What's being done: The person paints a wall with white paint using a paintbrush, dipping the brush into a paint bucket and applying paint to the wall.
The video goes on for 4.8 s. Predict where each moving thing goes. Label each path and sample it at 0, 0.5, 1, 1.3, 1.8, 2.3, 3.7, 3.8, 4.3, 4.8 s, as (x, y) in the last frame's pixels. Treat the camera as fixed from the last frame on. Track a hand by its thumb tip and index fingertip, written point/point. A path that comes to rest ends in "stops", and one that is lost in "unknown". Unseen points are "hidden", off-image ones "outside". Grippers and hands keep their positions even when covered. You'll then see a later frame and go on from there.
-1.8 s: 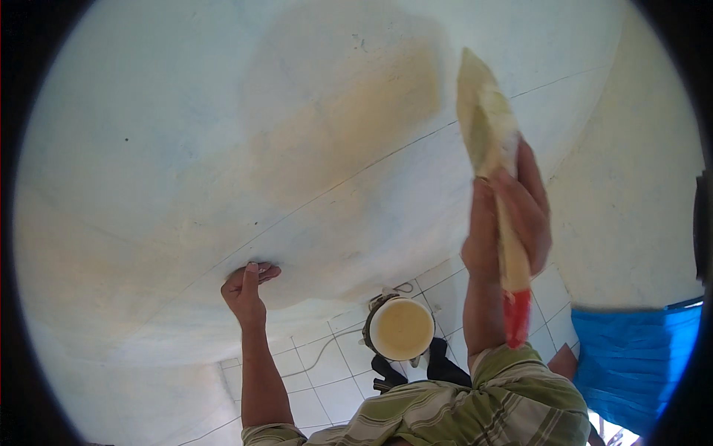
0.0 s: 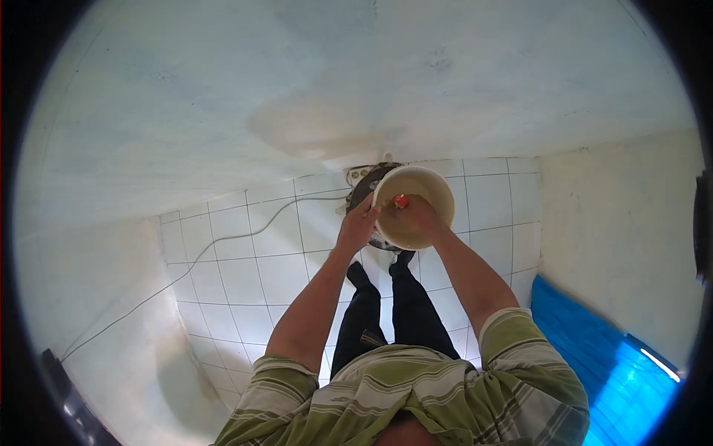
wide paintbrush with red-tipped wooden handle: (399, 204) (456, 208) (590, 150) hidden hidden hidden hidden hidden hidden hidden
left hand: (379, 209)/(377, 193) (354, 193)/(348, 185) (338, 126)/(339, 114) (339, 57)/(347, 53) (330, 19)/(340, 40) (332, 18)/(337, 45) (337, 23)/(341, 46) (336, 23)/(341, 46) (353, 28)/(353, 47) (357, 30)/(357, 48)
right hand: (391, 206)/(394, 202) (470, 199)/(457, 192) (609, 174)/(606, 136) unknown

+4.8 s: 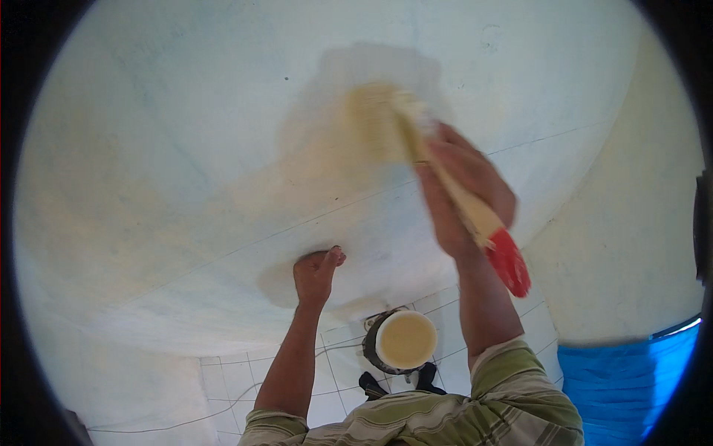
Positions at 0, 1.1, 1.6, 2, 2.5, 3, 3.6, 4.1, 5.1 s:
wide paintbrush with red-tipped wooden handle: (438, 165) (341, 183) (215, 290) (433, 186) (456, 277) (399, 328) (402, 331) (439, 332) (321, 201)
left hand: (335, 249)/(339, 256) (344, 252)/(342, 255) (336, 245)/(336, 242) (332, 252)/(336, 254) (337, 268)/(341, 270) (378, 342)/(375, 334) (380, 344)/(378, 336) (350, 320)/(349, 314) (288, 280)/(291, 269)
right hand: (417, 167)/(427, 146) (328, 185)/(325, 158) (221, 276)/(208, 269) (421, 190)/(431, 168) (453, 277)/(451, 266) (395, 331)/(396, 327) (395, 339)/(400, 336) (452, 326)/(442, 321) (300, 201)/(309, 165)

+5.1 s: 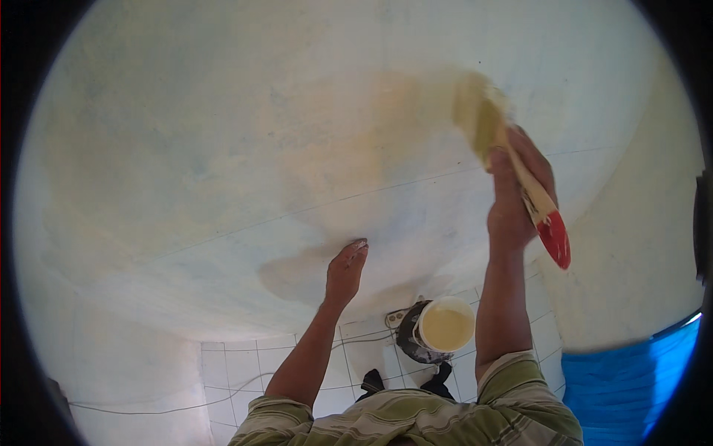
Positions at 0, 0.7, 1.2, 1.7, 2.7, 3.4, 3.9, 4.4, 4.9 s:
wide paintbrush with red-tipped wooden handle: (507, 151) (487, 154) (253, 219) (382, 164) (406, 213) (367, 178) (181, 242) (243, 240) (416, 199)
left hand: (364, 250)/(364, 242) (362, 252)/(360, 244) (356, 259)/(356, 248) (370, 257)/(369, 248) (360, 250)/(360, 244) (362, 254)/(360, 243) (334, 263)/(333, 253) (330, 266)/(328, 256) (353, 256)/(349, 247)
right hand: (490, 148)/(503, 128) (469, 156)/(476, 140) (253, 223)/(245, 202) (371, 167)/(373, 150) (404, 210)/(408, 191) (347, 184)/(350, 170) (190, 242)/(180, 227) (240, 248)/(239, 234) (401, 208)/(407, 191)

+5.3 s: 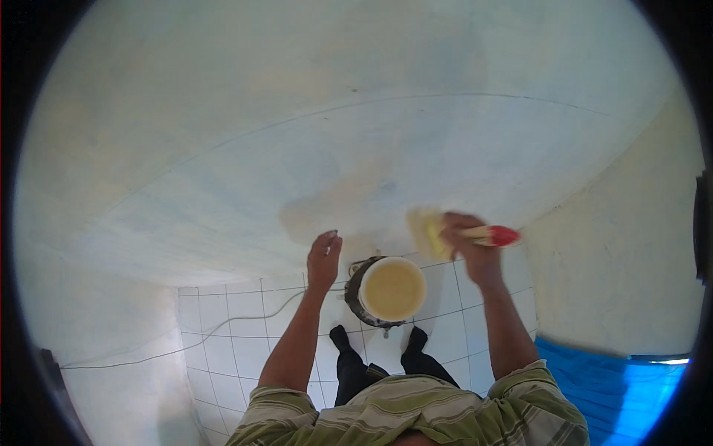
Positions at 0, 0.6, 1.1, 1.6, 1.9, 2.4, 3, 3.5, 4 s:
wide paintbrush with red-tipped wooden handle: (455, 234) (375, 297) (381, 288) (423, 290) (446, 272) (591, 38) outside (607, 42) outside
left hand: (339, 241)/(333, 232) (364, 285)/(364, 275) (363, 284)/(364, 274) (360, 294)/(359, 284) (363, 284)/(363, 280) (363, 220)/(354, 204) (258, 157)/(249, 122) (336, 137)/(338, 84) (382, 159)/(375, 133)
right hand: (447, 233)/(448, 221) (379, 304)/(375, 300) (379, 298)/(383, 296) (428, 282)/(419, 279) (458, 265)/(439, 251) (606, 49)/(603, 29) outside (582, 23)/(595, 12) outside

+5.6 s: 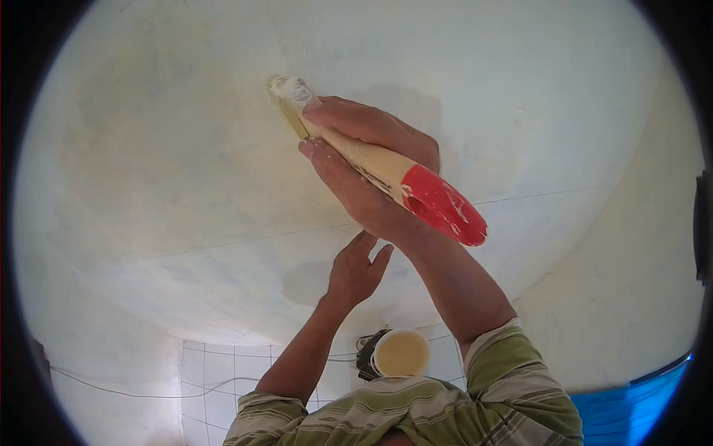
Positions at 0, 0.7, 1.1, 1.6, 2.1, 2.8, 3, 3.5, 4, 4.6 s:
wide paintbrush with red-tipped wooden handle: (340, 143) (300, 143) (407, 60) (258, 71) (411, 41) (563, 104) (538, 123) (291, 160) (534, 221) (400, 350)
left hand: (388, 252)/(383, 229) (387, 254)/(382, 233) (388, 248)/(385, 222) (391, 248)/(386, 226) (392, 248)/(388, 222) (389, 249)/(385, 222) (389, 251)/(386, 222) (387, 253)/(387, 225) (376, 262)/(373, 241) (379, 351)/(373, 343)
right hand: (314, 145)/(314, 121) (298, 139)/(286, 121) (388, 63)/(393, 43) (250, 76)/(244, 56) (384, 37)/(386, 15) (543, 89)/(551, 80) (518, 112)/(529, 102) (287, 161)/(282, 146) (527, 220)/(531, 209) (399, 352)/(396, 351)

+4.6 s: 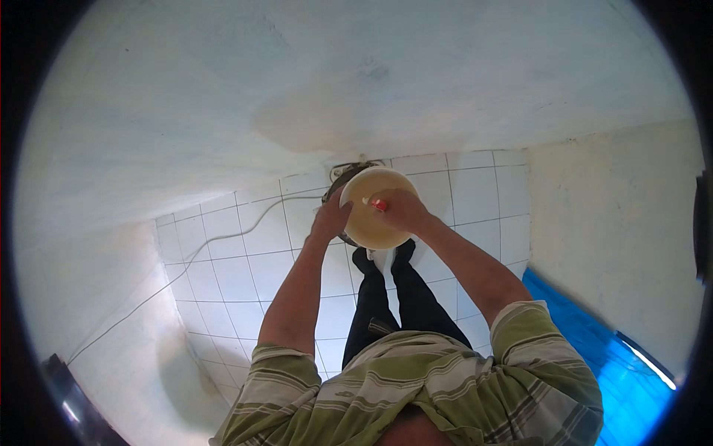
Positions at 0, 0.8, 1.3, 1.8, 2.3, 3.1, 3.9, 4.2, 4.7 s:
wide paintbrush with red-tipped wooden handle: (377, 205) (371, 220) (384, 220) (452, 207) (460, 195) (504, 201) hidden hidden hidden
white paint bucket: (379, 207) (379, 207) (389, 211) (469, 197) (501, 187) (526, 202) stops
black paint-spattered round stool: (351, 201) (351, 201) (351, 205) (416, 200) (434, 196) stops
left hand: (349, 203)/(341, 188) (320, 218)/(319, 216) (354, 233)/(346, 229) (410, 219)/(399, 225) (440, 192)/(432, 177) (437, 183)/(429, 171) (506, 43)/(498, 24) (487, 33)/(471, 9) (484, 39)/(465, 10)
right hand: (376, 209)/(371, 206) (375, 223)/(375, 222) (387, 226)/(389, 225) (454, 211)/(450, 205) (459, 200)/(456, 195) (509, 194)/(500, 189) unknown

